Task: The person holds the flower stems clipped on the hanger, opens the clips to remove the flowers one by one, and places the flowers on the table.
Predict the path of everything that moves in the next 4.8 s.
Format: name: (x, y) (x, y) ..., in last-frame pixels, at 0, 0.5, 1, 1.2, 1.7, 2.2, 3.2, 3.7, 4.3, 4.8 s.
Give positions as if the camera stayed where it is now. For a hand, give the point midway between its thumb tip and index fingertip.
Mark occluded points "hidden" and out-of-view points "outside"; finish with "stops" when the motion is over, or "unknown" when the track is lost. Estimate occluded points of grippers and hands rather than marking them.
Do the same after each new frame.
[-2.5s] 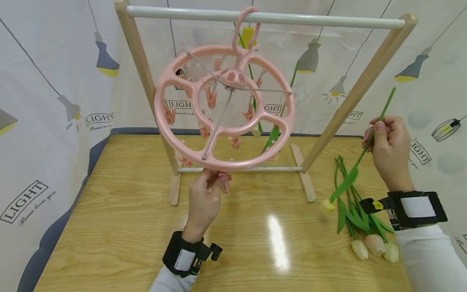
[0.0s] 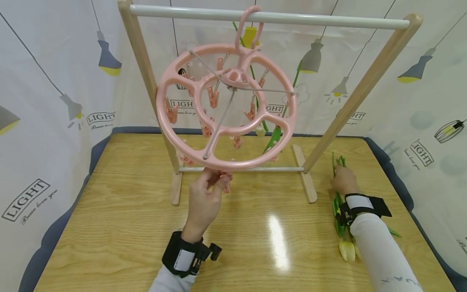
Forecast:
yellow tulip: (337, 204) (337, 208) (337, 208) (337, 208) (336, 209) (347, 246) stops
white tulip: (285, 111) (285, 111) (285, 111) (285, 111) (285, 111) (285, 111) (290, 119) (290, 123) (301, 136) (301, 139)
left hand: (230, 172) (232, 173) (234, 175) (236, 175) (232, 173) (231, 173) (226, 173) (227, 172) (227, 176) (241, 174)
right hand: (330, 172) (329, 181) (328, 185) (328, 185) (331, 182) (310, 178) (280, 122) (279, 130) (283, 136) (281, 144)

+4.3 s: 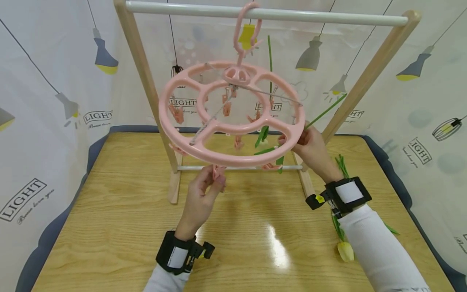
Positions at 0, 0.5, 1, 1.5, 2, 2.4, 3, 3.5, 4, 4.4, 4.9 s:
pink round clip hanger: (231, 110) (231, 111) (227, 109) (226, 111) (224, 113) (223, 113) stops
white tulip: (300, 134) (300, 137) (292, 138) (289, 147) (288, 153) (288, 154) (287, 161) (285, 164) stops
left hand: (225, 175) (239, 173) (254, 161) (265, 154) (272, 162) (269, 163) (272, 174) (271, 171) (268, 171) stops
right hand: (282, 135) (279, 143) (273, 147) (267, 153) (265, 161) (267, 164) (283, 161) (288, 159) stops

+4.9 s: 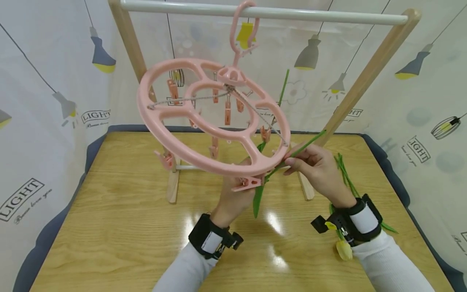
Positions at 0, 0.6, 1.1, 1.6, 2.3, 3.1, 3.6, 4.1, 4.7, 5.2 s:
white tulip: (281, 165) (289, 166) (305, 158) (330, 150) (356, 149) (376, 153) (390, 160) (392, 180) (383, 192) (377, 196)
right hand: (284, 158) (294, 153) (309, 143) (333, 134) (360, 130) (375, 132) (382, 135) (380, 152) (369, 164) (361, 169)

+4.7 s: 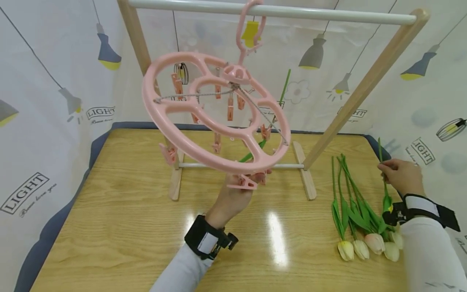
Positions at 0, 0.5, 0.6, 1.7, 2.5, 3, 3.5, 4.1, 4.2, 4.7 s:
pink round clip hanger: (220, 109) (220, 109) (220, 109) (219, 109) (220, 109) (220, 109) (222, 111) (236, 105) (238, 104) (232, 112)
white tulip: (387, 193) (380, 197) (378, 198) (367, 201) (375, 209) (382, 216) hidden hidden hidden hidden
white tulip: (274, 121) (274, 121) (274, 121) (274, 121) (274, 121) (275, 121) (287, 131) (305, 132) (306, 131) (304, 137)
right hand: (372, 165) (364, 170) (362, 172) (353, 179) (293, 153) (273, 120) (277, 129) (290, 128) (292, 128) (287, 136)

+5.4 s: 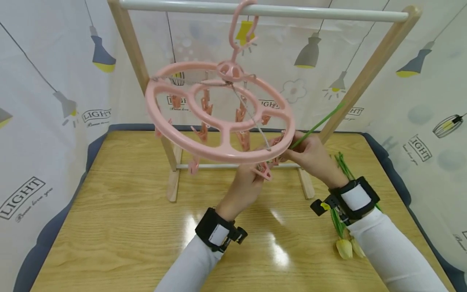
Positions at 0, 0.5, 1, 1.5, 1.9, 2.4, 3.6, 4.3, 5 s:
pink round clip hanger: (222, 109) (220, 108) (217, 106) (217, 105) (216, 105) (216, 105) (215, 104) stops
white tulip: (293, 148) (287, 154) (280, 160) (277, 159) (277, 160) (276, 159) (278, 159) (280, 160) (294, 154)
left hand: (270, 153) (274, 156) (270, 158) (269, 159) (267, 159) (265, 157) (263, 164) (263, 162) (262, 160)
right hand: (275, 146) (275, 158) (285, 151) (286, 148) (288, 146) (291, 140) (288, 143) (288, 142) (301, 131)

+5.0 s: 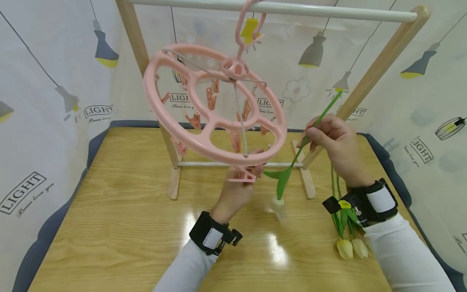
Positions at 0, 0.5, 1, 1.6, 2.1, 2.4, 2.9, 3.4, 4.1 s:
white tulip: (298, 153) (322, 145) (342, 142) (359, 146) (379, 152) (389, 157) (392, 177) (381, 186) (375, 195)
right hand: (305, 131) (328, 122) (349, 118) (365, 120) (380, 120) (383, 125) (379, 143) (364, 150) (357, 164)

